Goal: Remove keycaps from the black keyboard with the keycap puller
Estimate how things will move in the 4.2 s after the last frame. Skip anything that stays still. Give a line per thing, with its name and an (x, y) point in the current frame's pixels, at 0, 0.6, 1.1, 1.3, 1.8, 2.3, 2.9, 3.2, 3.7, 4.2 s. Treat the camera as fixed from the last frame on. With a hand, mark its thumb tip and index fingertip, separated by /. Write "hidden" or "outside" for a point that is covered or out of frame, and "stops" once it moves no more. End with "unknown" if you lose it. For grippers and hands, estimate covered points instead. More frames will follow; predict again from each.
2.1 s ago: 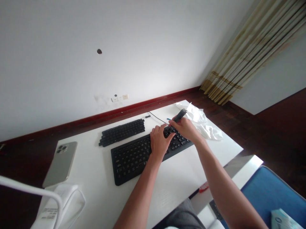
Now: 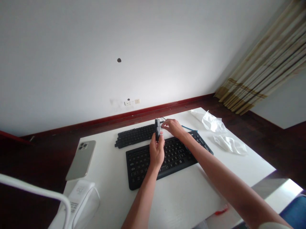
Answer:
black keycap puller: (158, 129) (158, 129) (161, 130) (172, 134) (192, 136) (209, 135) (208, 131) (206, 131) (202, 130) (196, 128)
left hand: (162, 134)/(164, 134) (162, 135)/(164, 134) (166, 136)/(167, 136) (173, 141)/(174, 139) (177, 146)/(173, 132) (186, 150)/(185, 141) (190, 146)/(186, 139) (190, 146)/(187, 140) (188, 145)/(186, 138) (184, 143)/(187, 138)
right hand: (164, 127)/(162, 127) (162, 125)/(161, 125) (169, 137)/(165, 134) (173, 141)/(176, 143) (186, 138)/(185, 138) (204, 133)/(202, 130) (203, 133)/(201, 130) (202, 133)/(200, 130) (199, 132)/(195, 132) (191, 130)/(192, 132)

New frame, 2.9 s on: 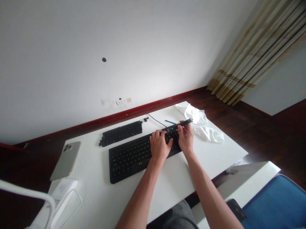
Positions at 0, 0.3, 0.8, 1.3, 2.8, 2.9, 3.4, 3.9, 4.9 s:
black keycap puller: (184, 123) (183, 124) (179, 123) (174, 121) (181, 122) (181, 122) (178, 120) stops
left hand: (170, 139)/(167, 133) (170, 139)/(167, 133) (168, 138)/(167, 132) (165, 136)/(167, 132) stops
right hand: (179, 126)/(179, 123) (179, 126)/(178, 123) (175, 125)/(173, 125) (169, 124)/(171, 125) (175, 124)/(176, 124) (174, 124)/(176, 124) (172, 122)/(174, 122) (172, 122)/(173, 122) (171, 124)/(172, 124)

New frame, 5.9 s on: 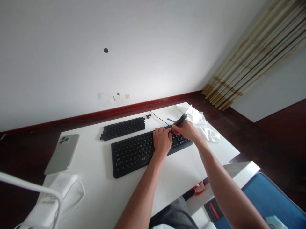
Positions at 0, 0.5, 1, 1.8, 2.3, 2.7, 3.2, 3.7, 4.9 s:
black keycap puller: (180, 122) (177, 120) (172, 119) (172, 122) (156, 117) (142, 120) (142, 120) (144, 119) (145, 118)
black keycap: hidden hidden hidden hidden (170, 132) (165, 125) (151, 117) stops
left hand: (169, 133)/(170, 129) (170, 132)/(170, 130) (170, 132)/(170, 130) (169, 129)/(169, 122) (157, 121)/(160, 124) (143, 121)/(147, 121) stops
right hand: (173, 127)/(173, 128) (172, 126)/(174, 129) (170, 125)/(172, 129) (167, 126)/(169, 128) (170, 132)/(170, 132) (166, 127)/(164, 125) (152, 118)/(152, 118) (153, 117)/(151, 116) (155, 119)/(152, 117)

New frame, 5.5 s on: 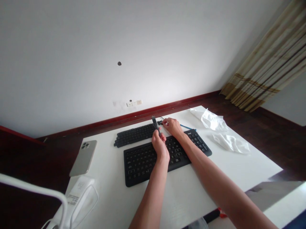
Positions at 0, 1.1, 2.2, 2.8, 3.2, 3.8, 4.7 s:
black keycap puller: (155, 125) (159, 122) (210, 137) (207, 136) (205, 134) (197, 134) (195, 138)
left hand: (156, 128)/(161, 129) (162, 127)/(165, 128) (191, 154)/(185, 143) (189, 154)/(184, 143) (187, 150)/(183, 143) (182, 148)/(181, 142) (182, 147)/(182, 147)
right hand: (165, 124)/(162, 124) (164, 117)/(162, 122) (199, 134)/(197, 133) (197, 136)/(196, 132) (196, 136)/(195, 135) (190, 137)/(189, 136) (188, 140)/(182, 143)

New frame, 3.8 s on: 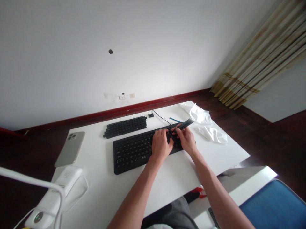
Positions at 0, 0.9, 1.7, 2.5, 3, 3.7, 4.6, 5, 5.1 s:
black keycap puller: (184, 125) (181, 129) (181, 126) (180, 128) (183, 126) (185, 126) (182, 122) (166, 111) (166, 112)
black keycap: hidden hidden hidden hidden hidden hidden (170, 129) (162, 119) (161, 118)
left hand: (169, 139)/(169, 134) (169, 138)/(170, 138) (172, 139)/(171, 135) (172, 140)/(171, 135) (173, 140)/(171, 135) (172, 140)/(172, 134) (167, 138)/(169, 133) (161, 133)/(160, 124) (161, 130)/(157, 121)
right hand: (177, 128)/(177, 128) (175, 131)/(170, 134) (175, 128)/(171, 132) (174, 129)/(172, 134) (177, 129)/(173, 133) (180, 128)/(175, 131) (174, 124)/(170, 129) (164, 115)/(161, 120) (164, 116)/(160, 120)

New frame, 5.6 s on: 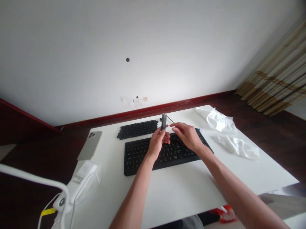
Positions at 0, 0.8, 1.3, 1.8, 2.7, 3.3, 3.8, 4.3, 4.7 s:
black keycap puller: (164, 123) (146, 121) stops
black keycap: (172, 128) (164, 128) (161, 128) (163, 126) (160, 123) (163, 124) stops
left hand: (166, 130)/(169, 127) (147, 123)/(153, 120) (148, 123)/(151, 121) (148, 124)/(151, 121) (148, 124)/(151, 121) stops
right hand: (172, 129)/(170, 128) (164, 126)/(164, 128) (165, 130)/(164, 127) (164, 128)/(163, 127) (160, 123)/(159, 122) unknown

